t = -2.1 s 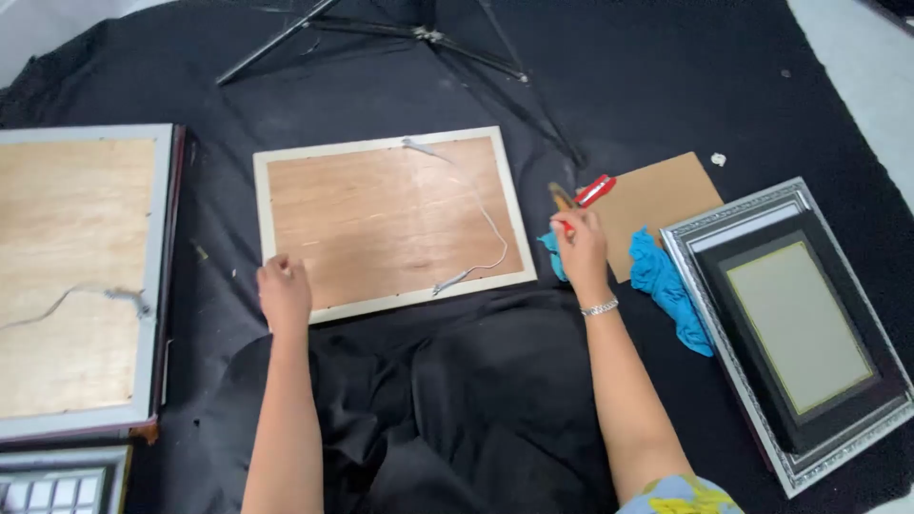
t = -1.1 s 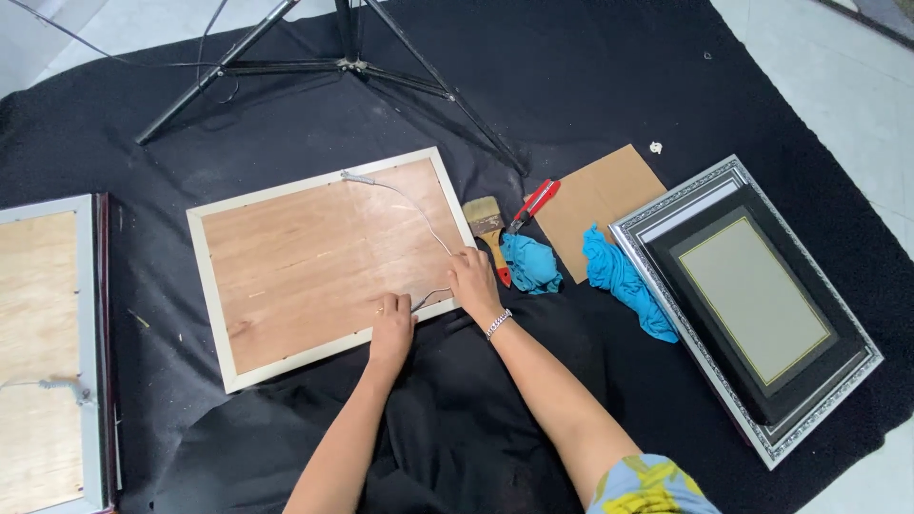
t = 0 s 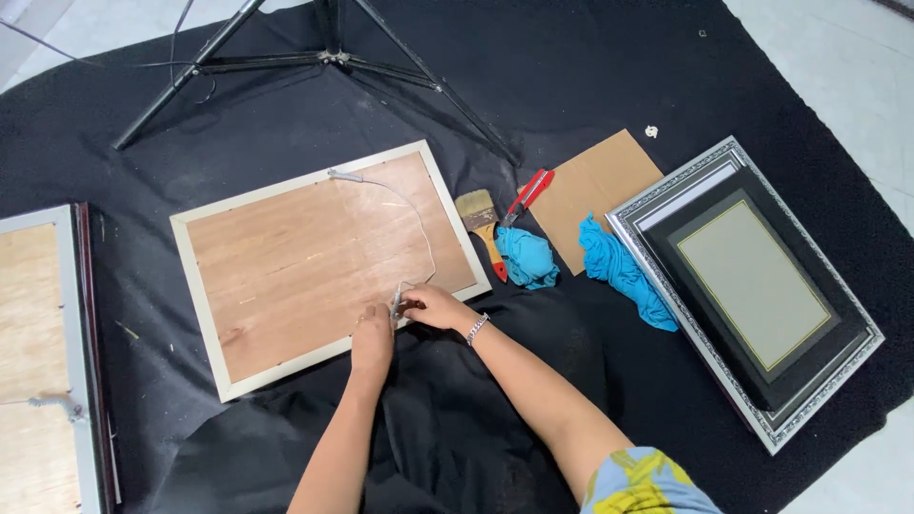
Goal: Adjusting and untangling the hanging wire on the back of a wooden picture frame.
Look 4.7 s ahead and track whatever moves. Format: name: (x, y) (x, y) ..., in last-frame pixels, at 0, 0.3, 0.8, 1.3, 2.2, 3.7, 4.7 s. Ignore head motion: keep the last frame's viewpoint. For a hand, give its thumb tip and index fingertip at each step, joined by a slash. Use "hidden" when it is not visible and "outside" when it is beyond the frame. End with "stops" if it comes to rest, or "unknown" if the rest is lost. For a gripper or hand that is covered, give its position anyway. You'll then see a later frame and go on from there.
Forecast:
right hand: (403, 315)/(398, 305) (392, 319)/(393, 313) (385, 321)/(390, 314) (394, 307)/(393, 301) (393, 308)/(390, 298) (389, 321)/(388, 316) (389, 307)/(392, 304)

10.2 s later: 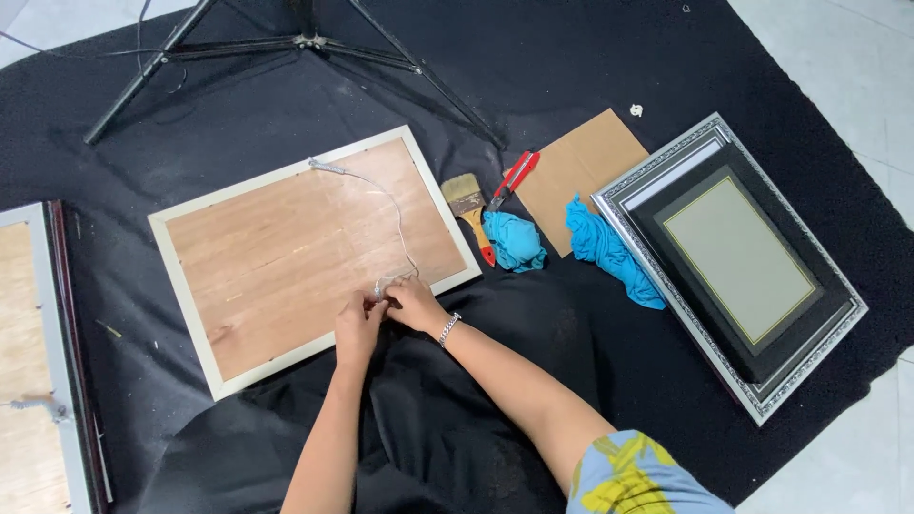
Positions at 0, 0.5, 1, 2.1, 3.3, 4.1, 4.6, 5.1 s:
left hand: (386, 305)/(374, 303) (389, 303)/(378, 302) (385, 315)/(375, 307) (382, 314)/(378, 307) (386, 314)/(379, 310) (385, 315)/(381, 319) (383, 320)/(377, 314) (358, 306)/(343, 289)
right hand: (385, 310)/(387, 300) (386, 311)/(389, 303) (376, 305)/(389, 301) (379, 295)/(382, 288) (378, 287)/(382, 288) (381, 310)/(385, 308) (383, 307)/(384, 308) (391, 287)/(394, 287)

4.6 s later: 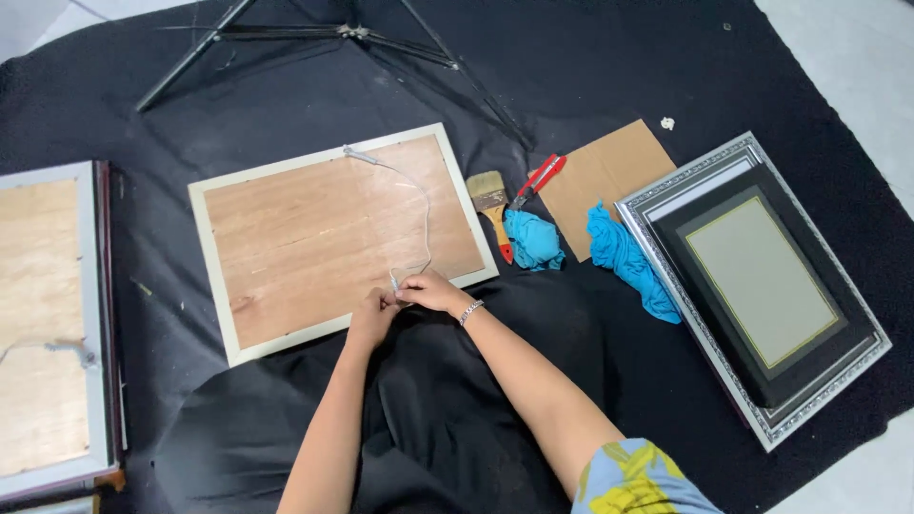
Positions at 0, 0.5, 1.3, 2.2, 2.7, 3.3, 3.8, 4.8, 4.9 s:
left hand: (397, 311)/(392, 305) (375, 294)/(361, 276) (407, 302)/(389, 297) (384, 294)/(390, 297) (398, 304)/(388, 297) (394, 296)/(390, 291) (394, 294)/(391, 290) (376, 300)/(366, 260) (379, 300)/(376, 280)
right hand: (397, 297)/(399, 298) (407, 279)/(410, 279) (410, 296)/(390, 281) (398, 300)/(393, 287) (400, 289)/(403, 286) (395, 297)/(396, 287) (397, 285)/(402, 280) (391, 290)/(391, 286) (391, 288)/(391, 283)

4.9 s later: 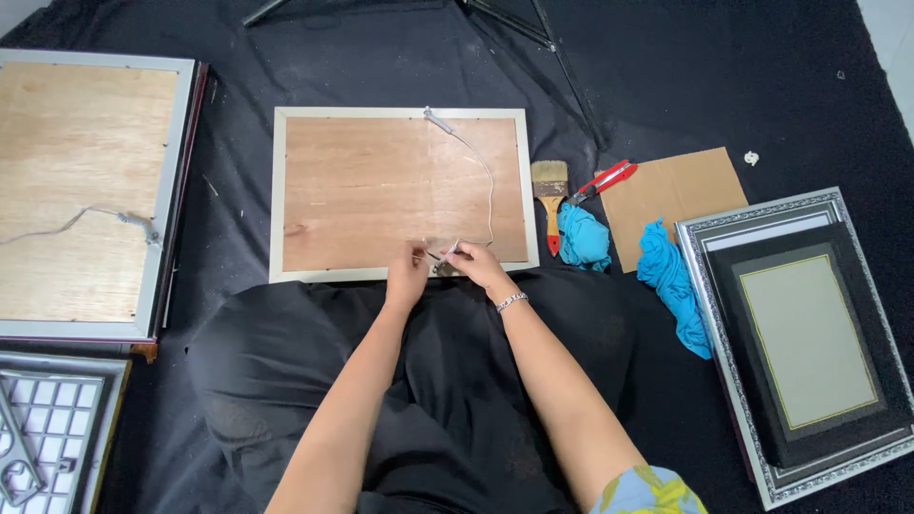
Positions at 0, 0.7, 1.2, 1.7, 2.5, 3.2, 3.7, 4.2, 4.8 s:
left hand: (425, 267)/(426, 247) (440, 273)/(435, 271) (422, 254)/(418, 247) (436, 266)/(434, 261) (417, 245)/(403, 231) (433, 265)/(431, 258) (435, 270)/(433, 263) (430, 266)/(428, 262) (418, 245)/(413, 244)

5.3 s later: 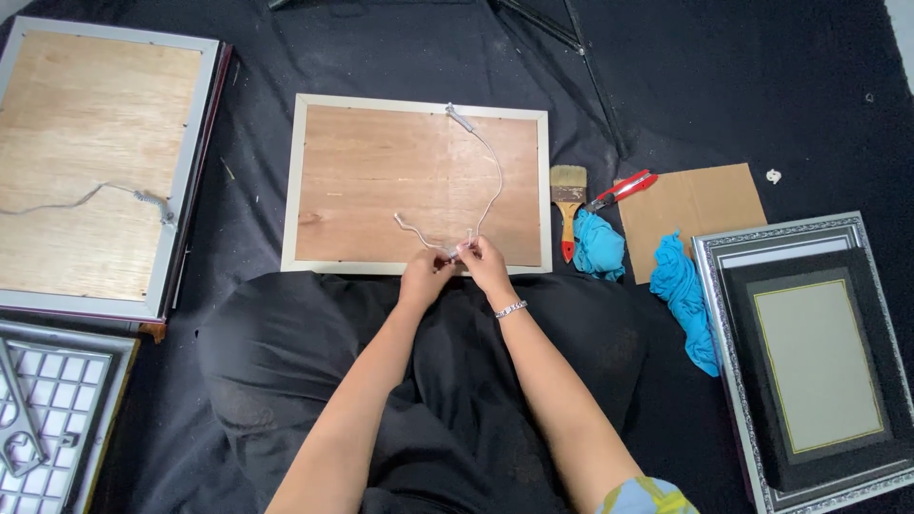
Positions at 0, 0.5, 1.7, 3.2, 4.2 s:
left hand: (455, 268)/(445, 262) (447, 261)/(443, 257) (422, 246)/(420, 232) (437, 252)/(431, 247) (386, 228)/(363, 205)
right hand: (457, 249)/(458, 245) (452, 246)/(455, 243) (461, 240)/(462, 242) (439, 249)/(437, 249) (451, 244)/(452, 247)

